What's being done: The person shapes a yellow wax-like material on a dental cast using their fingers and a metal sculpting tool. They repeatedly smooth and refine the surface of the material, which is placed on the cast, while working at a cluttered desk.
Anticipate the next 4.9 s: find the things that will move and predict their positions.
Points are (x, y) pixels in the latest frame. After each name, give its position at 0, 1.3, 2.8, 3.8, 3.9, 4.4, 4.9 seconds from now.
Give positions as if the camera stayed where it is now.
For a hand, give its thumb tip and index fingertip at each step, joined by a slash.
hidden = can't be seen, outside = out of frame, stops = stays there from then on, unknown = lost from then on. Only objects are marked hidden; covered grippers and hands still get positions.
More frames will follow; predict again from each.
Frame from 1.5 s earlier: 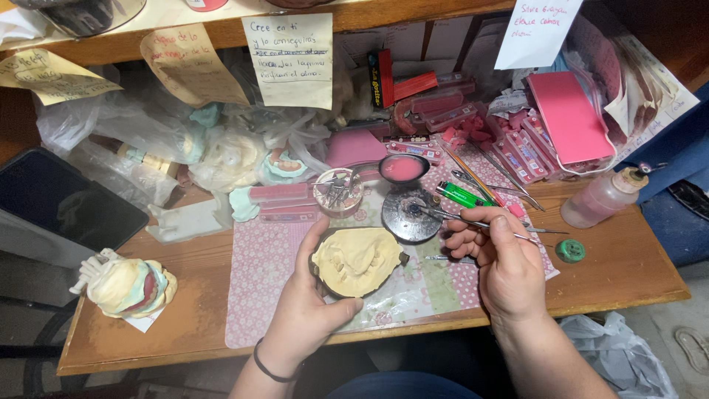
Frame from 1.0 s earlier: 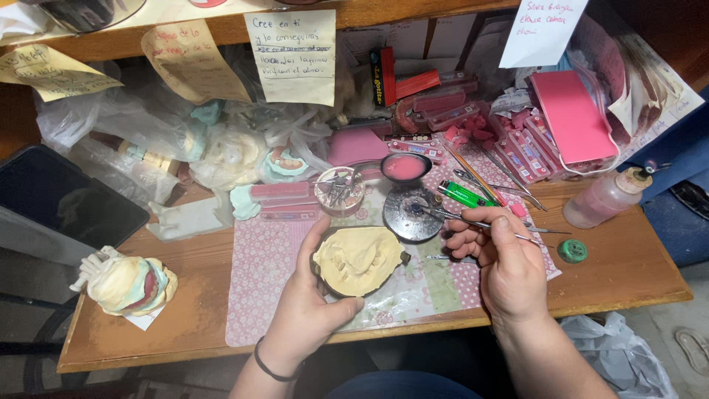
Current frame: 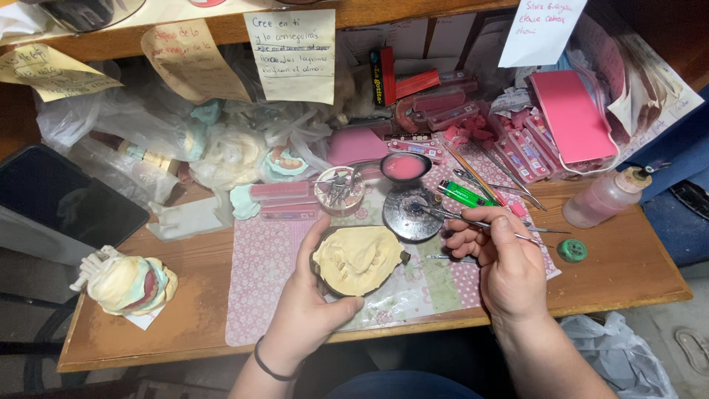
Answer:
thin metal sculpting tool: (484, 226) (478, 270) (413, 287) (413, 289) (410, 284) (417, 271) (426, 282)
right hand: (499, 217)/(468, 216) (496, 270)/(470, 262) (401, 282)/(407, 291) (402, 286)/(387, 282) (398, 281)/(385, 279) (407, 265)/(396, 267) (408, 270)/(414, 291)

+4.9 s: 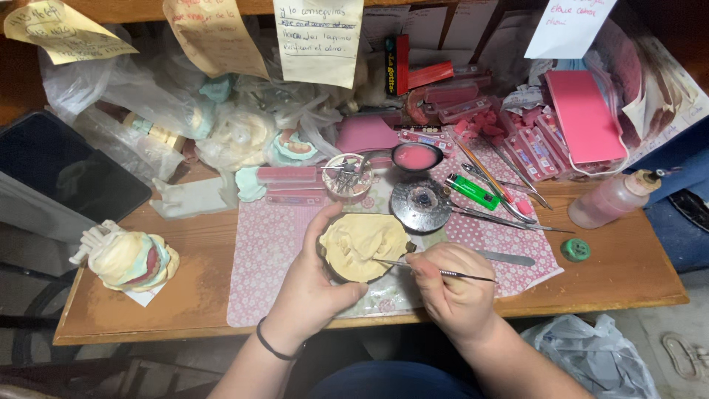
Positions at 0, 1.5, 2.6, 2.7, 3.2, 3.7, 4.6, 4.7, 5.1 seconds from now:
thin metal sculpting tool: (434, 270) (447, 274) (489, 222) stops
left hand: (361, 287)/(340, 207) (362, 289)/(340, 210) (336, 301)/(326, 228) (344, 305)/(330, 224) (368, 311)/(349, 206) (367, 304)/(351, 200) stops
right hand: (417, 258)/(421, 279) (460, 264)/(429, 273) (492, 214)/(466, 205) (494, 213)/(467, 205) (504, 204)/(470, 202) (502, 206)/(472, 205) (503, 211)/(473, 206) stops

